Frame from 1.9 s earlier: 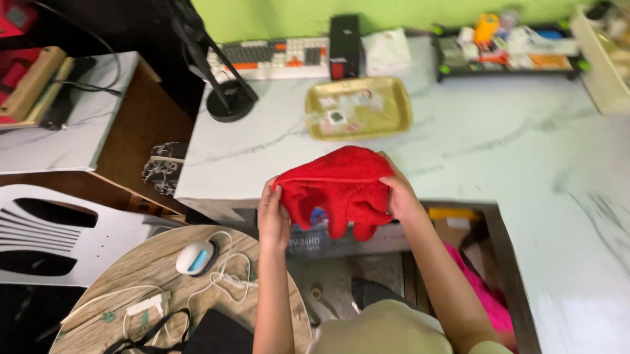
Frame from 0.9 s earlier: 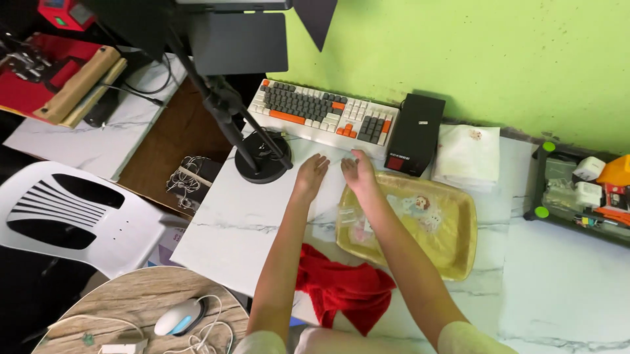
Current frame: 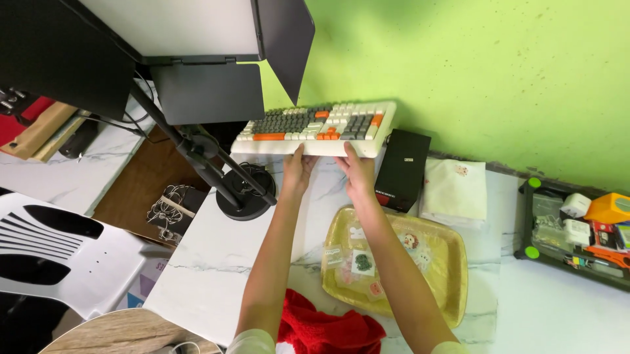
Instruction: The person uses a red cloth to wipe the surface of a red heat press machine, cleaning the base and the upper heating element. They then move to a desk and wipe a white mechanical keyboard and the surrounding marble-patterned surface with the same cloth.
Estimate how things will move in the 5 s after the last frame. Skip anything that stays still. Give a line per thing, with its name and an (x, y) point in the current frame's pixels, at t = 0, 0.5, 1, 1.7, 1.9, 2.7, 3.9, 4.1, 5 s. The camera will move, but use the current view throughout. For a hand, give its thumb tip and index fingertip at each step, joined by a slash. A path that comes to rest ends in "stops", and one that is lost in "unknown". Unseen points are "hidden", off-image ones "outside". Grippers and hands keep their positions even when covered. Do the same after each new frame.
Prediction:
red cloth: (330, 330) (330, 330) (330, 330) (330, 330) (330, 330) (362, 341) (395, 307) (347, 292) (327, 291)
white keyboard with gray and orange keys: (313, 130) (395, 181) (348, 240) (301, 254) (309, 263) (326, 269) (357, 276) (368, 281) (354, 282)
yellow-gold tray with stickers: (395, 265) (395, 265) (395, 265) (418, 280) (451, 301) (513, 327) stops
left hand: (301, 144)/(307, 142) (304, 192)/(327, 191) (253, 252)/(271, 238) (206, 293)/(222, 274) (217, 289)/(233, 271) (253, 291)/(265, 274) (305, 298)/(332, 315) (315, 305)/(338, 321) (258, 278)/(270, 276)
right hand: (347, 143)/(348, 140) (452, 224)/(456, 209) (443, 298)/(442, 274) (468, 325)/(467, 311) (499, 353)/(502, 338) (369, 339)/(382, 328) (447, 315)/(429, 295) (389, 294)/(387, 273) (283, 327)/(266, 313)

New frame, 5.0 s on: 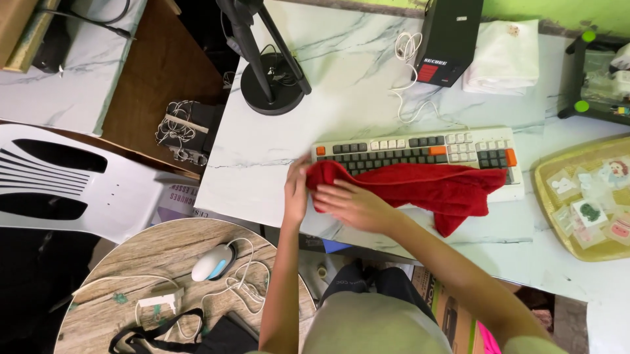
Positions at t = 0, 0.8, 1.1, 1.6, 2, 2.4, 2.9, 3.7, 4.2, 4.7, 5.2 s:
red cloth: (413, 189) (414, 184) (409, 180) (412, 192) (400, 182) (396, 179) (385, 181) (378, 183) (396, 203) (418, 202) (407, 202)
left hand: (302, 168)/(314, 163) (278, 154)/(310, 141) (278, 149)/(312, 139) (289, 153)/(309, 140) (287, 153)/(306, 142) (289, 170)/(303, 167) (296, 160)/(317, 154) (279, 167)/(314, 147) (283, 167)/(324, 145) (288, 164)/(324, 144) (287, 163)/(327, 144)
right hand: (337, 214)/(318, 202) (330, 214)/(309, 204) (317, 174)/(310, 154) (328, 220)/(313, 202) (317, 148)/(325, 129) (316, 142)/(327, 131) (323, 132)/(325, 122) (305, 153)/(296, 131) (346, 228)/(326, 210) (370, 227)/(351, 203) (347, 212)/(336, 201)

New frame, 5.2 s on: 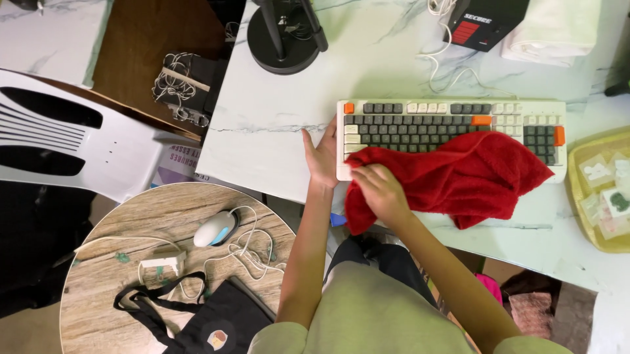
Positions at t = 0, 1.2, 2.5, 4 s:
red cloth: (448, 179) (445, 184) (450, 188) (437, 164)
right hand: (361, 188)/(351, 175) (351, 178)/(352, 166) (365, 182)/(367, 171) (349, 103)/(350, 88)

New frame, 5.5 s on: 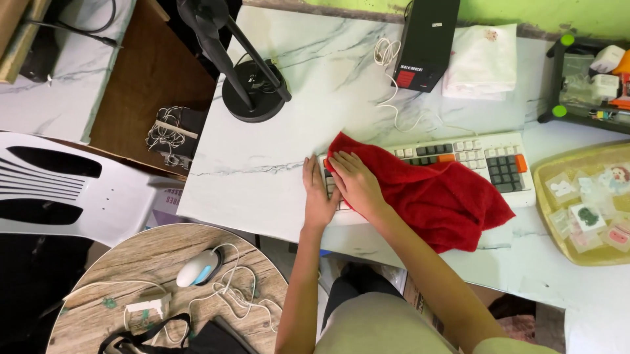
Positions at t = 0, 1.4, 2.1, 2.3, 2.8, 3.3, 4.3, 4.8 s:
red cloth: (423, 195) (411, 198) (410, 191) (419, 197) (428, 200) (417, 202) (427, 216) (427, 210)
left hand: (339, 187)/(316, 161) (330, 185)/(309, 164) (328, 183)/(306, 167) (327, 184)/(306, 167) (326, 179)/(308, 162) (325, 176)/(306, 160) (353, 178)/(334, 156) (352, 177)/(335, 154)
right hand: (334, 175)/(332, 159) (318, 157)/(318, 150) (309, 165)/(309, 160) (341, 170)/(333, 156) (357, 161)/(369, 149) (348, 181)/(340, 165) (410, 173)/(416, 163) (404, 166)/(415, 151)

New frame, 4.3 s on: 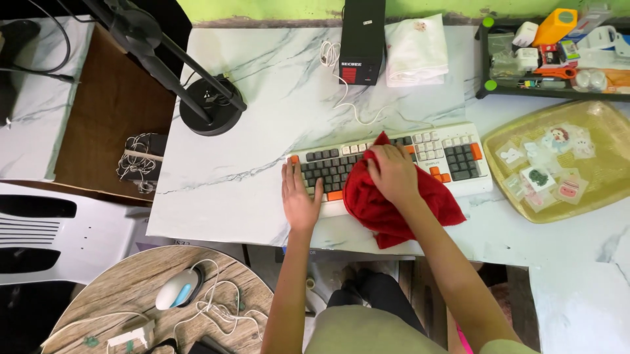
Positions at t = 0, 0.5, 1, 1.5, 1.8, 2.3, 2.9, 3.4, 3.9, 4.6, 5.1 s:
red cloth: (394, 199) (394, 194) (375, 191) (375, 184) (373, 180) (413, 191) (391, 184) (395, 181) (395, 183) (394, 174) (391, 176)
left hand: (320, 180)/(297, 163) (318, 179)/(297, 161) (332, 170)/(323, 148) (332, 161)/(318, 142) (329, 161)/(314, 142) (329, 159)/(311, 140) (326, 158)/(310, 137) (329, 159)/(313, 137) (325, 156)/(308, 134) (346, 148)/(333, 128) (389, 124)/(383, 102)
right hand: (369, 163)/(371, 152) (363, 158)/(369, 142) (346, 143)/(348, 133) (359, 129)/(369, 121) (375, 138)/(385, 125) (471, 185)/(477, 180) (369, 156)/(378, 134) (379, 119)/(384, 100) (377, 132)/(383, 111) (398, 104)/(405, 100) (396, 119)/(405, 109)

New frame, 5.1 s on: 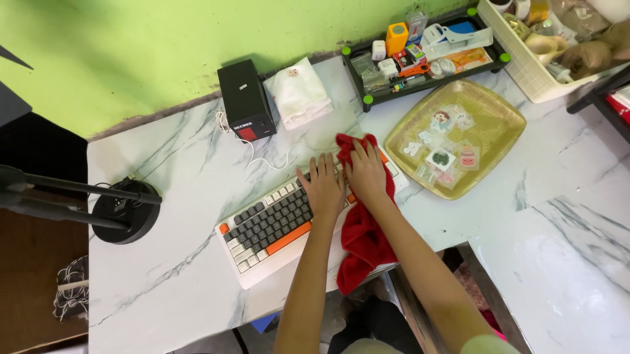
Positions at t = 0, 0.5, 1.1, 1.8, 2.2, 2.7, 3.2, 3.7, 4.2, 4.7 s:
red cloth: (364, 216) (367, 204) (390, 220) (388, 209) (372, 234) (394, 228) (395, 223) (399, 225) (399, 228) (403, 225)
left hand: (342, 171)/(329, 153) (342, 172)/(330, 155) (338, 171)/(326, 155) (338, 169)/(327, 153) (335, 172)/(329, 161) (239, 246)/(217, 236) (245, 241)/(222, 233) (297, 256)/(286, 242) (298, 260)/(291, 243) (299, 257)/(291, 242)
right hand: (347, 163)/(352, 151) (347, 140)/(354, 125) (378, 196)/(380, 172) (371, 165)/(379, 141) (339, 219)/(343, 190) (378, 198)/(395, 171) (389, 189)/(402, 161) (402, 200)/(407, 187) (395, 206)/(389, 189) (399, 203)/(389, 189)

